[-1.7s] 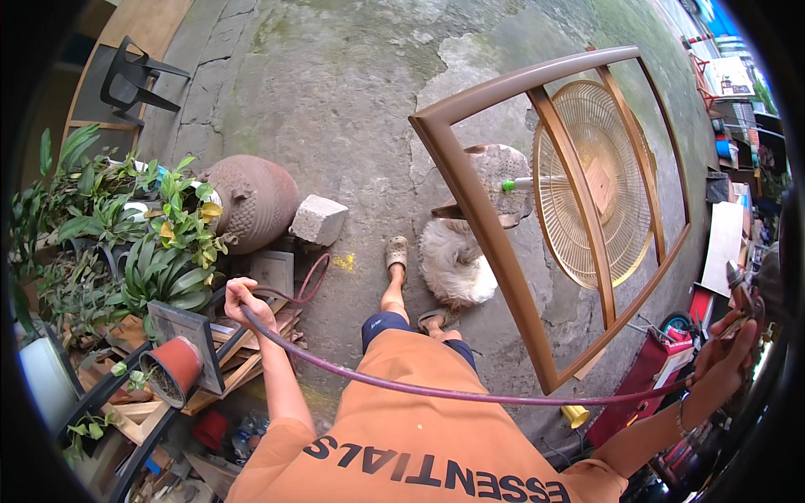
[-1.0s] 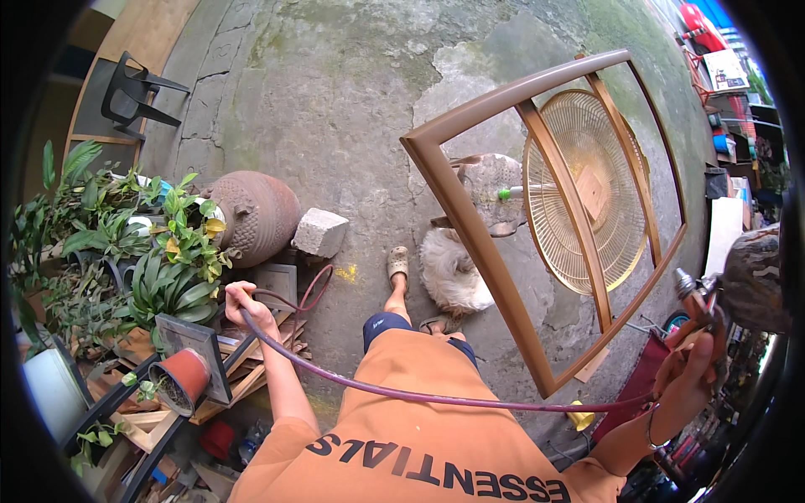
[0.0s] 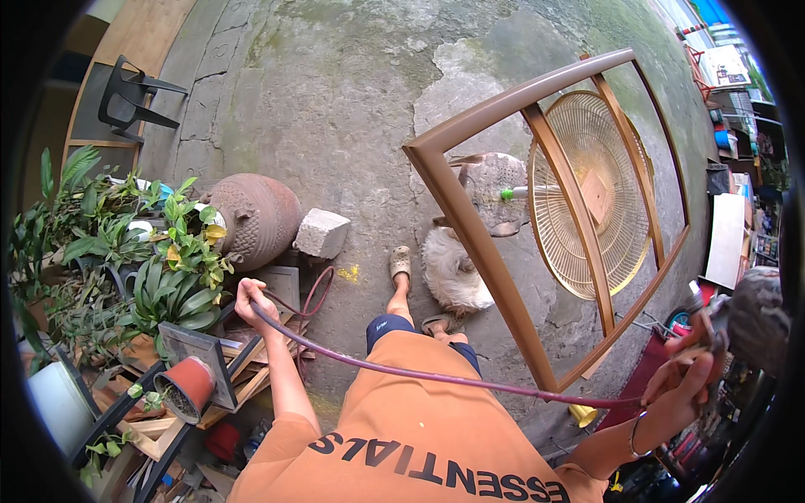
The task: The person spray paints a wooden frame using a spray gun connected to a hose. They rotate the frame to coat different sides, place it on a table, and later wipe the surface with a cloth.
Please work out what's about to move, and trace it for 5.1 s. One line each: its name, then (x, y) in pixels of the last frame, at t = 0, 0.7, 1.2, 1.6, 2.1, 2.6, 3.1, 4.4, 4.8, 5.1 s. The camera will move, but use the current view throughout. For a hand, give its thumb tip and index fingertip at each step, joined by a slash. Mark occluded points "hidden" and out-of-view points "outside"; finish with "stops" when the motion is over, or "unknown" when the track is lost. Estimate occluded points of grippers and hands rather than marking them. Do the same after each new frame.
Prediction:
brown wooden picture frame: (577, 201) (577, 201) (559, 191) (561, 190) (565, 192) (565, 192) (581, 211) stops
metal spray gun with paint cup: (736, 324) (642, 394) (630, 392) (619, 400) (627, 395) (626, 399) (637, 394) (738, 298) (727, 322) (617, 398)
maroon air hose: (409, 373) (430, 334) (436, 328) (437, 335) (458, 338) (456, 340) (456, 344) (452, 370) (457, 368) (430, 385)
left hand: (244, 282)/(261, 291) (344, 244)/(350, 232) (372, 150)/(389, 145) (369, 150)/(410, 148) (393, 150)/(425, 143) (406, 159)/(428, 152) (428, 266)/(431, 262) (356, 317)/(352, 333) (354, 313)/(350, 330) (356, 328)/(354, 343)
right hand: (708, 349)/(681, 360) (618, 420)/(601, 399) (594, 413)/(581, 405) (575, 414)/(571, 400) (594, 412)/(579, 396) (594, 417)/(580, 398) (607, 416)/(591, 387) (682, 360)/(676, 326) (675, 364)/(671, 335) (547, 456)/(556, 422)

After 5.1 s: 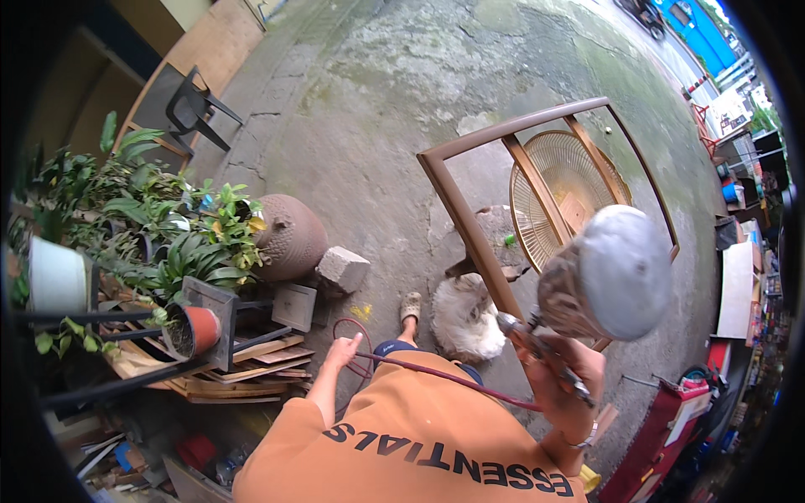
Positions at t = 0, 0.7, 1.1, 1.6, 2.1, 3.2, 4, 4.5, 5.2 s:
metal spray gun with paint cup: (585, 296) outside outside (105, 431) (91, 356) (111, 363) (103, 375) (103, 375) hidden
maroon air hose: (421, 368) outside outside (301, 492) (284, 456) (277, 468) (355, 353) stops
left hand: (360, 335)/(355, 351) (370, 468)/(340, 454) outside/(236, 496) (126, 416)/(127, 406) (125, 357)/(119, 351) (137, 361)/(138, 357) (141, 380)/(136, 379) (355, 412)/(352, 406) (396, 111)/(400, 119)
right hand: (528, 362)/(535, 338) (334, 492)/(335, 471) (339, 490)/(330, 476) (426, 406)/(431, 399) (432, 445)/(438, 449) (434, 446)/(436, 447) (431, 453)/(434, 455) (456, 435)/(453, 440) (643, 394)/(632, 385)

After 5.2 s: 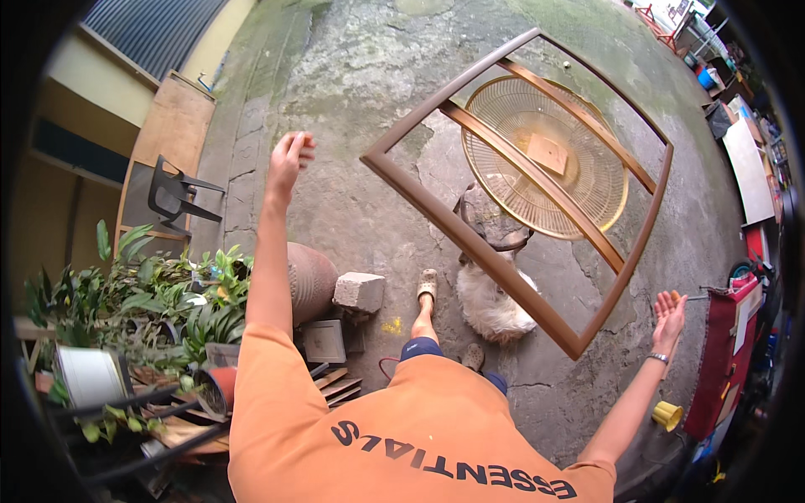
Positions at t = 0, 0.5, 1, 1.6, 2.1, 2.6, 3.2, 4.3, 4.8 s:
brown wooden picture frame: (535, 176) (535, 175) (568, 167) (709, 392) outside outside outside outside outside
left hand: (304, 134)/(314, 139) (469, 68)/(467, 78) (479, 52)/(486, 63) (707, 194)/(729, 242) (739, 370)/(734, 428) (725, 445)/(707, 480) unknown
right hand: (685, 296)/(672, 291) (663, 231)/(648, 241) (705, 236)/(692, 242) unknown

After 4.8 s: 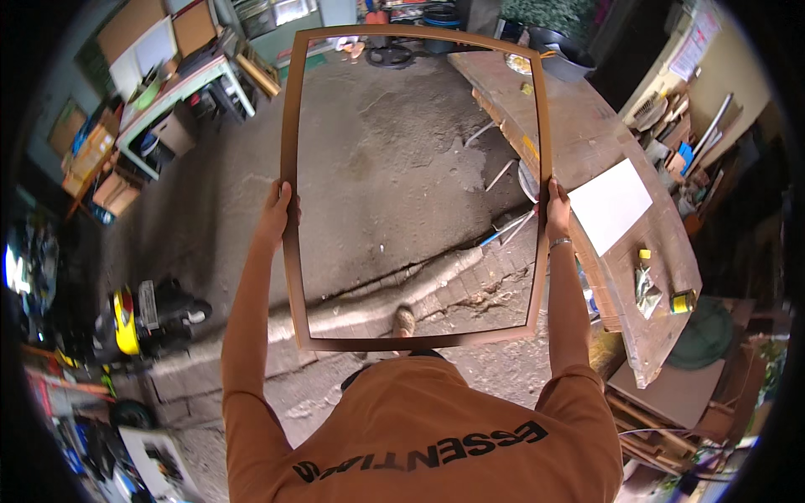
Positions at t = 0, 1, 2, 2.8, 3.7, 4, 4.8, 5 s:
brown wooden picture frame: (418, 186) (495, 73) (561, 161) (551, 165) stops
left hand: (288, 182)/(292, 186) (396, 46)/(403, 58) (530, 100)/(525, 105) (464, 138)/(482, 132) (533, 229)/(553, 236) (506, 195)/(526, 203) (461, 120)/(459, 128) (480, 127)/(475, 131)
right hand: (551, 177)/(541, 185) (569, 146)/(555, 149) (616, 224)/(608, 228) (482, 151)/(498, 149) (444, 239)/(440, 247) (438, 237)/(428, 241) (458, 198)/(457, 206) (468, 157)/(480, 158)

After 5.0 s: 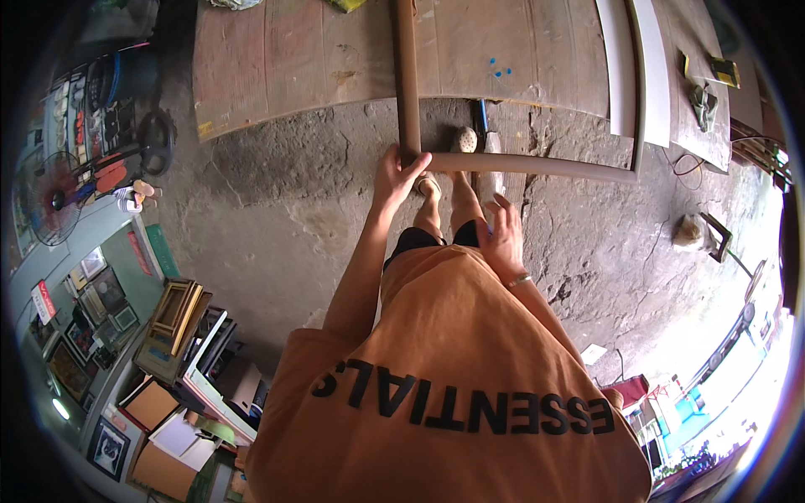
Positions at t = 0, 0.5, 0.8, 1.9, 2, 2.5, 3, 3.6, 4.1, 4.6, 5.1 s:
brown wooden picture frame: (522, 50) (523, 59) (518, 55) (523, 15) stops
left hand: (420, 153)/(415, 155) (411, 147)/(414, 150) (415, 144)/(412, 149) outside outside outside outside outside (434, 154)/(415, 117) (474, 176)/(487, 137) (511, 241)/(504, 234)
right hand: (480, 221)/(490, 201) (472, 186)/(489, 155) (527, 173)/(557, 154) (621, 68)/(639, 56) (621, 51)/(637, 40) outside outside (614, 11)/(625, 2) (597, 167)/(623, 160) (457, 235)/(462, 224) (455, 343)/(446, 340)

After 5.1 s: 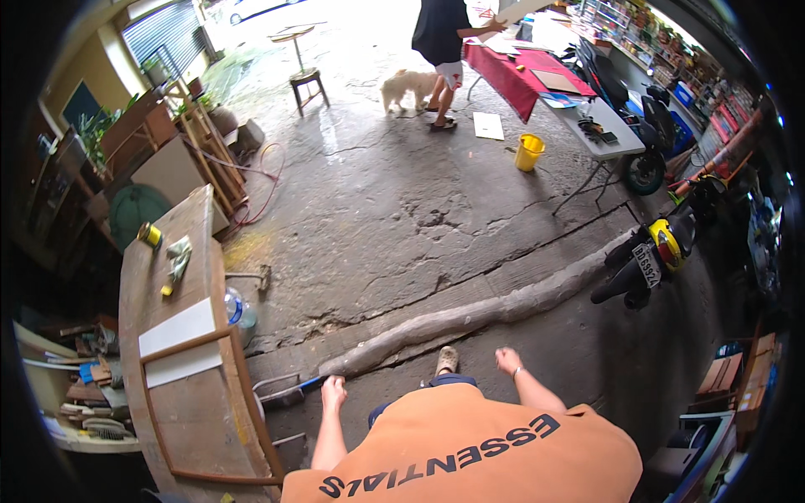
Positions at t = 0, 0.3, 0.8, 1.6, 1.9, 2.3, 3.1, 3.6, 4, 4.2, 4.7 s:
left hand: (333, 384)/(335, 388) (379, 418)/(377, 434) (385, 335)/(380, 350) (502, 213)/(491, 224) (458, 223)/(458, 233) (499, 267)/(500, 274) (469, 280)/(473, 289) (422, 299)/(427, 303) (489, 348)/(492, 343) (469, 341)/(473, 337) (375, 406)/(377, 409)
right hand: (488, 350)/(490, 359) (500, 376)/(504, 384) (519, 303)/(515, 313) (563, 264)/(556, 276) (559, 270)/(560, 281) (570, 193)/(571, 199) (521, 221)/(526, 225) (454, 219)/(461, 222) (420, 236)/(425, 236) (406, 245)/(401, 246) (284, 365)/(264, 364)

